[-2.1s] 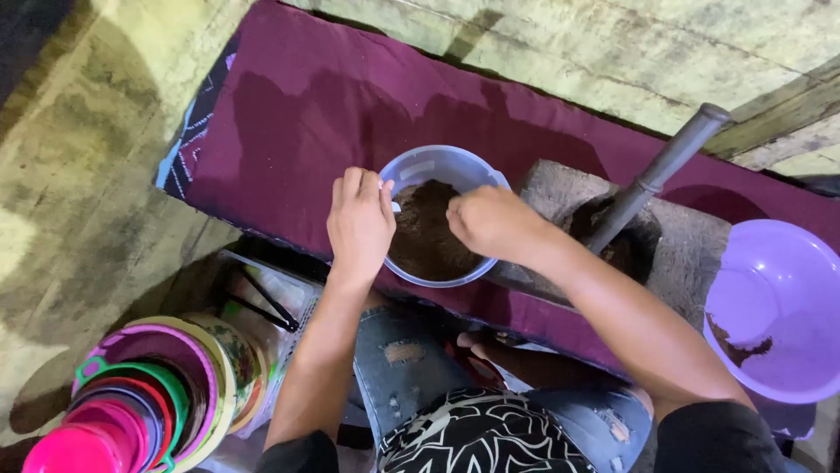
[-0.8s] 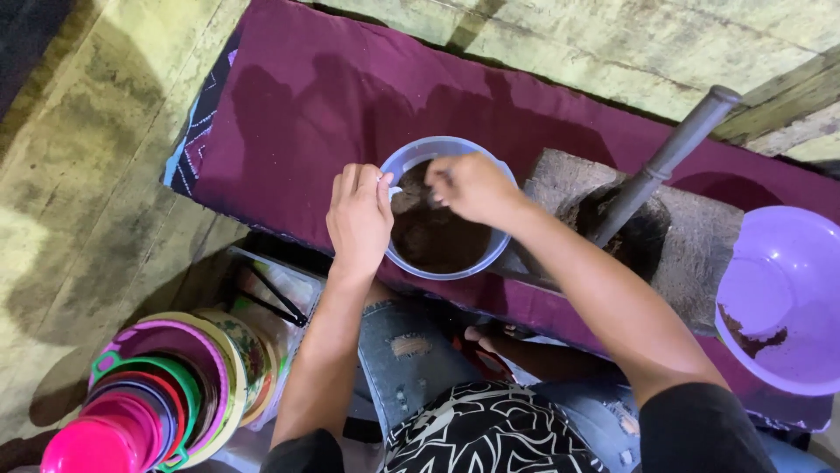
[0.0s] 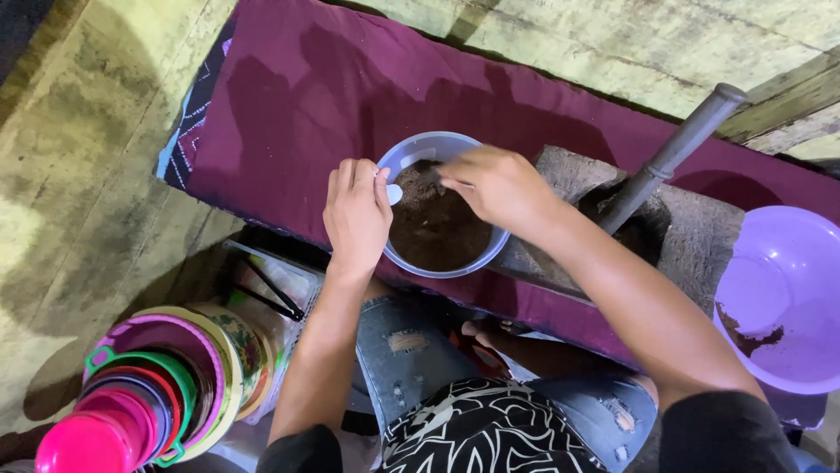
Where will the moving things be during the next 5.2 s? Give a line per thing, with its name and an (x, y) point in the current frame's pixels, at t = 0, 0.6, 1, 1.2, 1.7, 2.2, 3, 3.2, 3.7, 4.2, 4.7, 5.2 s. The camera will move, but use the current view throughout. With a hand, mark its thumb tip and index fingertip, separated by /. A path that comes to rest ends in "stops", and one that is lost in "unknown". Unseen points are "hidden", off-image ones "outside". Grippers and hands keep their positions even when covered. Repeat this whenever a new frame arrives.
metal spoon: (444, 179) (467, 195) (455, 209) (452, 160) (488, 199) (479, 204) (464, 212) (460, 214) (491, 205) stops
white plastic spoon: (387, 188) (391, 188) (399, 217) (385, 205) (414, 167) (410, 184) (403, 212) (411, 211) (415, 218) (420, 225) (429, 188) (431, 156)
left hand: (385, 170)/(374, 181) (393, 171)/(381, 184) (408, 216)/(394, 222) (389, 209)/(379, 217) (419, 167)/(404, 177) (412, 213)/(396, 221) (406, 213)/(390, 220) (416, 204)/(399, 216) (436, 194)/(429, 192) (431, 225)/(417, 226) (437, 184)/(428, 185) (445, 176)/(440, 183)
right hand: (444, 179)/(442, 177) (462, 188)/(459, 187) (460, 206)/(462, 209) (451, 156)/(447, 160) (486, 194)/(489, 200) (474, 202)/(482, 214) (483, 189)/(494, 200) (467, 216)/(471, 226) (490, 210)/(491, 208) stops

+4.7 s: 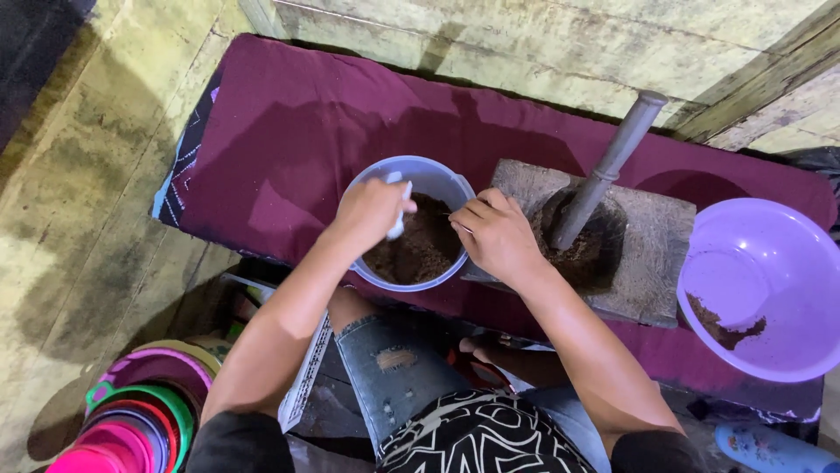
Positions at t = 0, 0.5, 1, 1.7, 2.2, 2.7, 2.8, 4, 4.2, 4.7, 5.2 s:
metal spoon: (458, 222) (456, 221) (456, 219) (457, 219) (457, 219) (457, 219) (457, 221) (456, 221) (456, 221) (433, 229) (410, 238)
white plastic spoon: (400, 210) (398, 180) hidden hidden (396, 240) (411, 256) (397, 239) (394, 200) (390, 206) (380, 221) (356, 212)
left hand: (407, 206)/(400, 208) (413, 197)/(409, 204) (399, 223)/(391, 239) (396, 224)/(392, 231) (403, 236)/(393, 242) (407, 249)/(404, 254) (396, 233)/(396, 238) (391, 202)/(392, 199) (399, 206)/(402, 213) (379, 225)/(377, 225) (354, 212)/(358, 218)
right hand: (454, 225)/(456, 225) (455, 225)/(454, 224) (454, 224)/(455, 225) (456, 225)/(456, 224) (456, 224)/(457, 223) (458, 225)/(461, 228) (458, 225)/(461, 228) (456, 226)/(456, 225) (455, 226)/(455, 227) (452, 225)/(459, 234) (407, 199)/(416, 206)

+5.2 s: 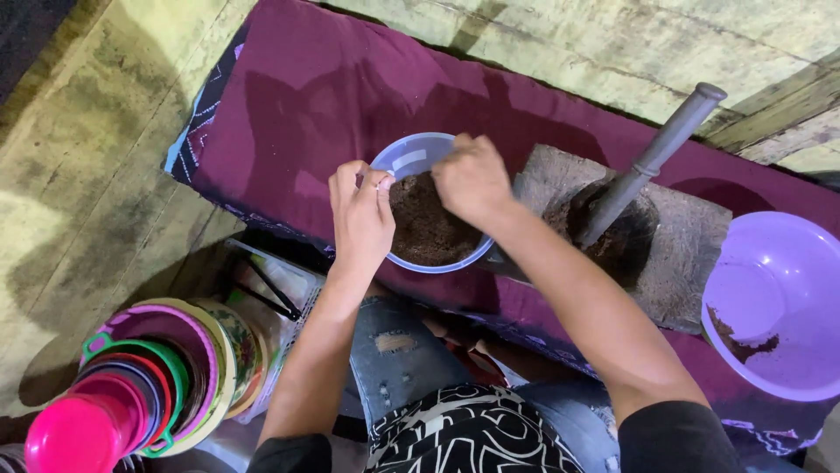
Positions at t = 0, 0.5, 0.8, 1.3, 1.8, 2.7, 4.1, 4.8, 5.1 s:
metal spoon: (437, 214) (412, 220) (461, 180) (470, 204) (447, 231) (486, 163) (648, 273) (679, 244) (590, 207)
white plastic spoon: (387, 180) (385, 183) (393, 187) (400, 196) (393, 191) (391, 181) stops
left hand: (384, 179)/(387, 187) (382, 180)/(389, 179) (390, 181)/(395, 179) (403, 187)/(394, 181) (393, 183)/(381, 175) (380, 175)/(422, 148) (589, 202)/(603, 184) (570, 189)/(588, 170) (458, 182)/(478, 155)
right hand: (436, 175)/(444, 183) (411, 226)/(408, 224) (458, 179)/(460, 180) (477, 204)/(472, 210) (453, 220)/(453, 234) (514, 140)/(491, 151) (651, 285)/(638, 282) (714, 247)/(694, 240) (640, 194)/(605, 197)

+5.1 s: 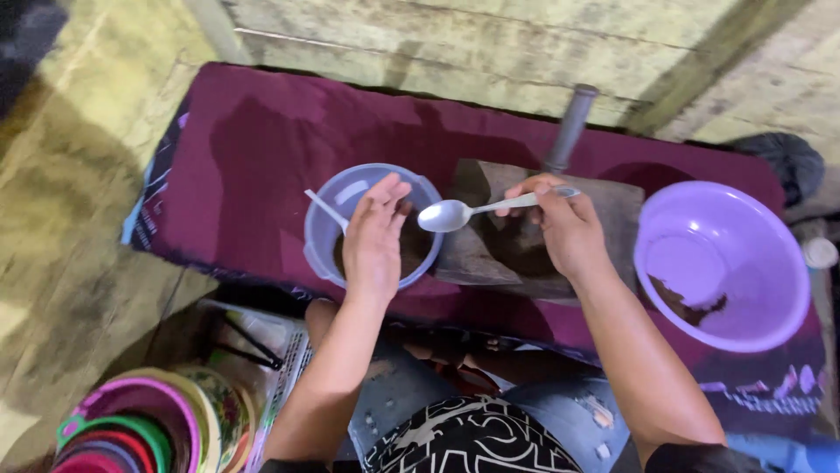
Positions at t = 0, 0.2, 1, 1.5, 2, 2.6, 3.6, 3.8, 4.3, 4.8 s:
metal spoon: (496, 206) (419, 206) (399, 231) (373, 183) (460, 176) (543, 216) (566, 234) (576, 239) (556, 242) (541, 227)
left hand: (379, 204)/(393, 178) (307, 208)/(318, 182) (314, 214)/(324, 193) (309, 214)/(337, 186) (362, 194)/(406, 172) (449, 196)/(471, 178) (469, 197)/(490, 178) stops
right hand: (534, 188)/(506, 195) (438, 197)/(428, 197) (407, 211)/(398, 222) (390, 154)/(377, 169) (488, 144)/(469, 159) (554, 231)/(544, 223) (567, 241)/(565, 242) (580, 247)/(579, 248) (572, 259)/(556, 252) (539, 222)/(531, 220)

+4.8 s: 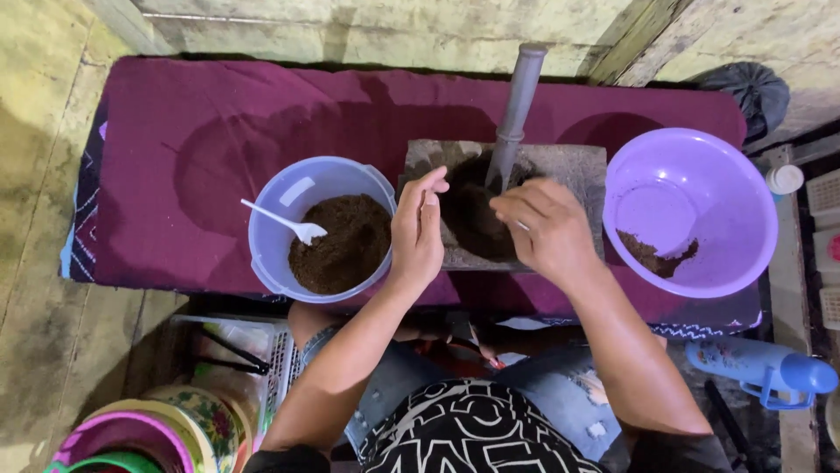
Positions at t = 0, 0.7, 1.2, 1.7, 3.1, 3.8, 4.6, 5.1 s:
metal spoon: (505, 213) (523, 245) (525, 216) (486, 218) (533, 217) (506, 213) (353, 219) (349, 255)
left hand: (427, 195)/(444, 169) (429, 198)/(442, 173) (431, 199)/(443, 172) (410, 197)/(428, 171) (425, 199)/(439, 172) (435, 198)/(448, 172) (240, 224)/(264, 194) (244, 232)/(266, 217)
right hand: (502, 208)/(493, 206) (535, 252)/(529, 253) (535, 222)/(532, 224) (489, 208)/(476, 218) (539, 223)/(543, 226) (523, 219)/(512, 218) (373, 198)/(364, 202) (348, 250)/(349, 259)

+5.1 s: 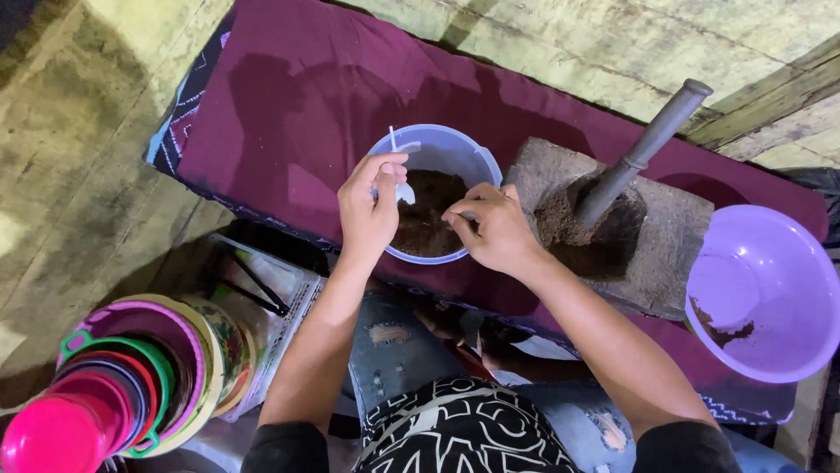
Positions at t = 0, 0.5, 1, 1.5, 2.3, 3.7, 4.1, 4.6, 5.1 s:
metal spoon: (453, 219) (459, 188) (513, 161) (713, 221) (627, 266) (607, 214) (649, 257) (651, 240) (626, 264)
left hand: (383, 163)/(405, 157) (381, 153)/(398, 134) (410, 153)/(460, 144) (586, 161)/(634, 166) (587, 190)/(606, 193) (575, 197)/(595, 194) stops
right hand: (454, 214)/(451, 223) (479, 166)/(471, 174) (546, 138)/(527, 148) (770, 221)/(749, 216) (642, 283)/(630, 277) (611, 228)/(600, 224) (664, 271)/(650, 263) (654, 242)/(645, 242) (636, 271)/(624, 269)

